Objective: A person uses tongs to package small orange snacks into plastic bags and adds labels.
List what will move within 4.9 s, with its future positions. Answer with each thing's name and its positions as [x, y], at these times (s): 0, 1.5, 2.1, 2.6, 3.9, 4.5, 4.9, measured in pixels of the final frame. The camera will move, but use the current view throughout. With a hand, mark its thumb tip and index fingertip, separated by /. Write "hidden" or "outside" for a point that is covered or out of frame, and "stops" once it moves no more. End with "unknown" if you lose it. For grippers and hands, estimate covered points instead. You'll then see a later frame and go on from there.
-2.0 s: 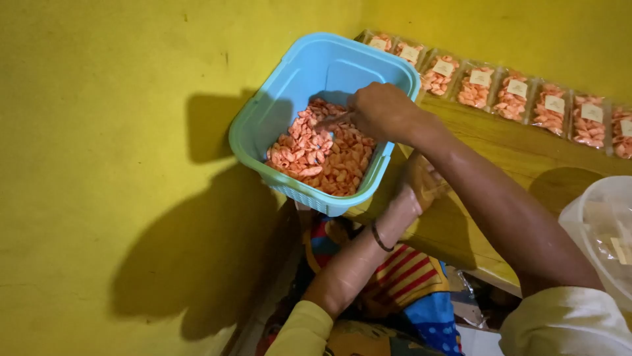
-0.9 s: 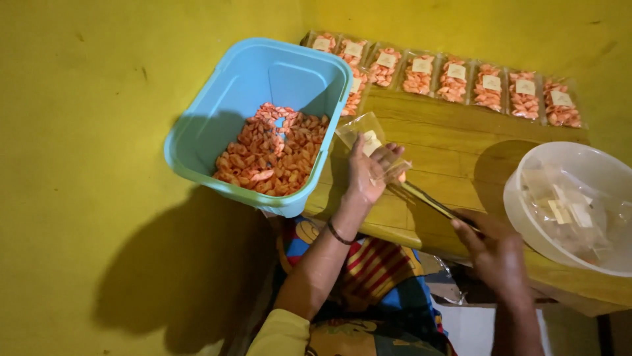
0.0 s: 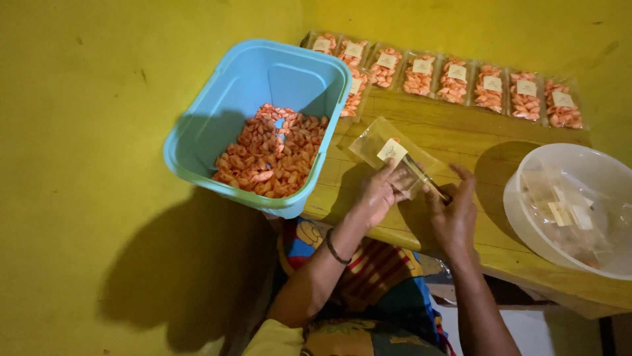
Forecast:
metal tongs: [423, 176] [429, 188] [419, 194] [462, 205] [273, 131] [305, 101] [460, 151]
clear labeled plastic bag: [393, 155] [403, 173] [398, 178] [394, 171] [370, 162] [388, 160] [381, 160]
pinch of orange snacks: hidden hidden hidden [368, 160] hidden hidden [346, 148]
pinch of orange snacks: hidden hidden hidden hidden hidden [270, 106] [425, 130]
left hand: [391, 153]/[401, 161] [374, 158]/[376, 140] [379, 165]/[374, 142] [371, 169]/[362, 139] [364, 145]/[370, 149] [354, 144]/[360, 142] [354, 156]/[350, 135]
right hand: [428, 192]/[453, 167] [446, 208]/[452, 196] [423, 207]/[432, 198] [497, 234]/[504, 210] [286, 127]/[290, 127] [333, 108]/[327, 99] [493, 176]/[495, 163]

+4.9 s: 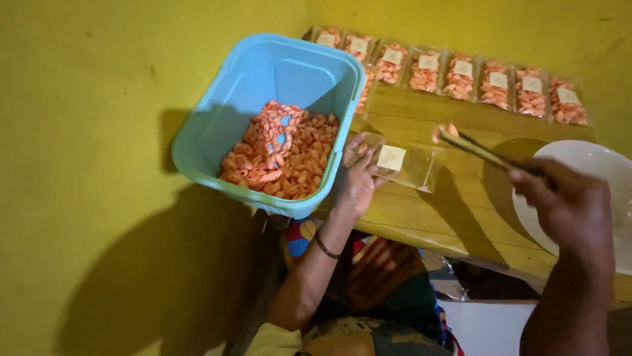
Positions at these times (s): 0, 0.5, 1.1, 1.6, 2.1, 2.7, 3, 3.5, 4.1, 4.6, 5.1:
metal tongs: [481, 152] [481, 192] [442, 194] [434, 191] [429, 196] [426, 197] [435, 198] [427, 197] stops
clear labeled plastic bag: [397, 161] [401, 162] [408, 172] [406, 174] [406, 177] [405, 180] [403, 179] [407, 182] [407, 180] [400, 177] [399, 177]
pinch of orange snacks: [361, 148] [366, 150] [374, 152] [374, 155] [376, 158] [377, 158] hidden hidden hidden hidden hidden
pinch of orange snacks: [444, 132] [453, 171] [397, 179] [389, 173] [381, 167] [377, 171] [377, 172] hidden hidden hidden hidden
left hand: [370, 157]/[364, 136] [374, 157]/[367, 135] [380, 159]/[378, 139] [366, 150]/[375, 137] [374, 156]/[378, 138] [376, 155]/[378, 141] [376, 157]/[375, 141] [385, 158]/[384, 141] [385, 153]/[386, 148] stops
right hand: [516, 178]/[517, 165] [508, 219]/[508, 211] [458, 211]/[455, 200] [453, 212]/[454, 191] [444, 214]/[446, 203] [437, 212]/[448, 209] [449, 217]/[463, 212] [437, 215]/[446, 209] [447, 213]/[456, 203] [447, 216]/[458, 215] [445, 218]/[454, 214]

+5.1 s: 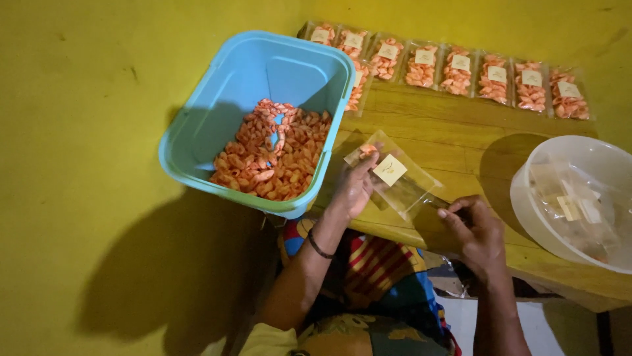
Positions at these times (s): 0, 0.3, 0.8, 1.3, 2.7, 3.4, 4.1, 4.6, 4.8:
metal tongs: [423, 194] [422, 195] [423, 192] [432, 191] [432, 199] [419, 197] [475, 216] [366, 112] [299, 114]
right hand: [441, 216]/[450, 212] [435, 213]/[445, 211] [438, 217]/[447, 207] [449, 215]/[457, 210] [453, 224]/[458, 208] [428, 217]/[433, 201] [513, 239]/[519, 212] [414, 136]/[412, 114] [332, 125]/[331, 107]

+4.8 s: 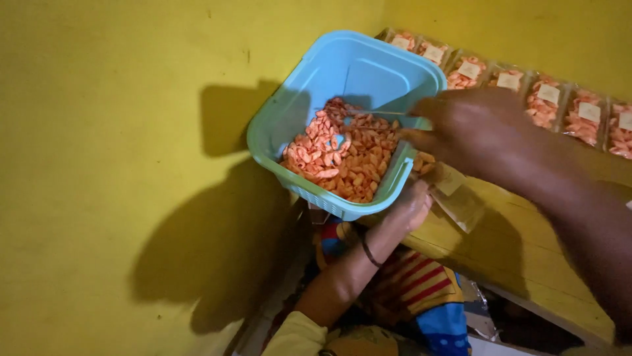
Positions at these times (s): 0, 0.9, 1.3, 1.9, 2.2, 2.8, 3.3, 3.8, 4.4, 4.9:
metal tongs: [380, 119] [342, 110] [364, 96] [551, 206] [527, 239] [517, 231] [491, 210] [508, 221] stops
pinch of orange snacks: hidden hidden [340, 100] [524, 176] [504, 210] [493, 203] [474, 185] [469, 193] [471, 192] [470, 198]
left hand: [438, 174]/[438, 166] [423, 180]/[425, 174] [432, 178]/[433, 161] [428, 165]/[434, 160] [427, 164]/[436, 157] [430, 164]/[437, 152] [432, 166]/[443, 166] [436, 173]/[449, 171] stops
right hand: [414, 136]/[415, 117] [345, 113]/[361, 109] [390, 101]/[402, 98] [585, 243]/[579, 249] [557, 274]/[545, 275] [543, 261]/[532, 267] [507, 241]/[502, 242] [521, 249]/[528, 234] [518, 244]/[527, 226] [530, 249]/[533, 231]

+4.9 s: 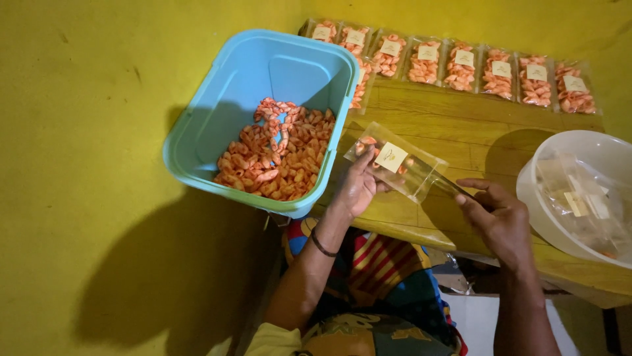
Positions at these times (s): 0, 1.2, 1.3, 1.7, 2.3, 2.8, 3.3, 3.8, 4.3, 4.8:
metal tongs: [441, 181] [464, 189] [464, 187] [457, 195] [434, 180] [428, 191] [438, 187] [440, 187] [435, 195] [438, 195]
clear labeled plastic bag: [396, 161] [397, 160] [396, 158] [394, 158] [399, 162] [396, 167] [404, 168] [408, 171] [408, 176] [411, 176]
pinch of orange snacks: [405, 166] [425, 171] [425, 172] [402, 175] hidden hidden hidden hidden hidden hidden
left hand: [371, 152]/[383, 146] [371, 150]/[386, 147] [371, 149]/[387, 146] [369, 148]/[383, 145] [377, 151]/[394, 149] [378, 155]/[361, 125] [372, 151]/[374, 136] [380, 154]/[382, 139] [388, 156]/[381, 137] [391, 163]/[388, 137]
right hand: [461, 201]/[461, 185] [484, 210]/[485, 195] [488, 207]/[486, 194] [474, 217]/[472, 198] [443, 201]/[448, 181] [444, 213]/[443, 192] [450, 205]/[455, 189] [451, 206]/[460, 189] [441, 211]/[450, 201] [448, 207]/[456, 200]

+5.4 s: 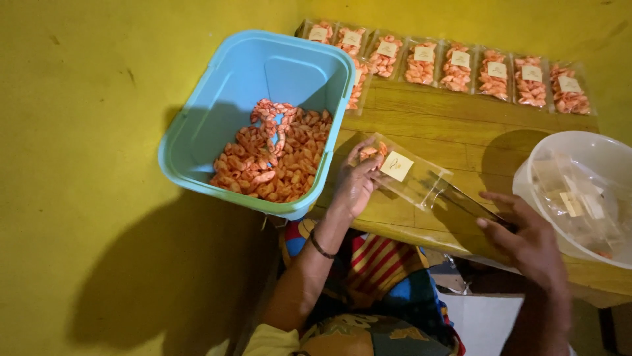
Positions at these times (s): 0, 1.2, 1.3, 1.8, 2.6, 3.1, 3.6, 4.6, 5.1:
metal tongs: [468, 204] [292, 115] [285, 121] [277, 110] [476, 192] [463, 192] [459, 197] [434, 184] [447, 187]
pinch of orange snacks: hidden hidden hidden hidden [455, 169] [445, 173] [443, 182] [422, 175] [411, 171]
left hand: [376, 159]/[372, 139] [377, 155]/[377, 148] [376, 159]/[378, 154] [376, 163]/[378, 160] [371, 154]/[365, 136] [370, 154]/[365, 135] [371, 154]/[366, 135] [377, 159]/[371, 139] [378, 157]/[372, 142]
right hand: [480, 226]/[484, 196] [294, 116]/[308, 106] [291, 117]/[305, 110] [284, 111]/[298, 105] [500, 216]/[494, 214] [491, 215]/[483, 213] [490, 215]/[480, 219] [455, 206]/[452, 204] [451, 205]/[466, 191]

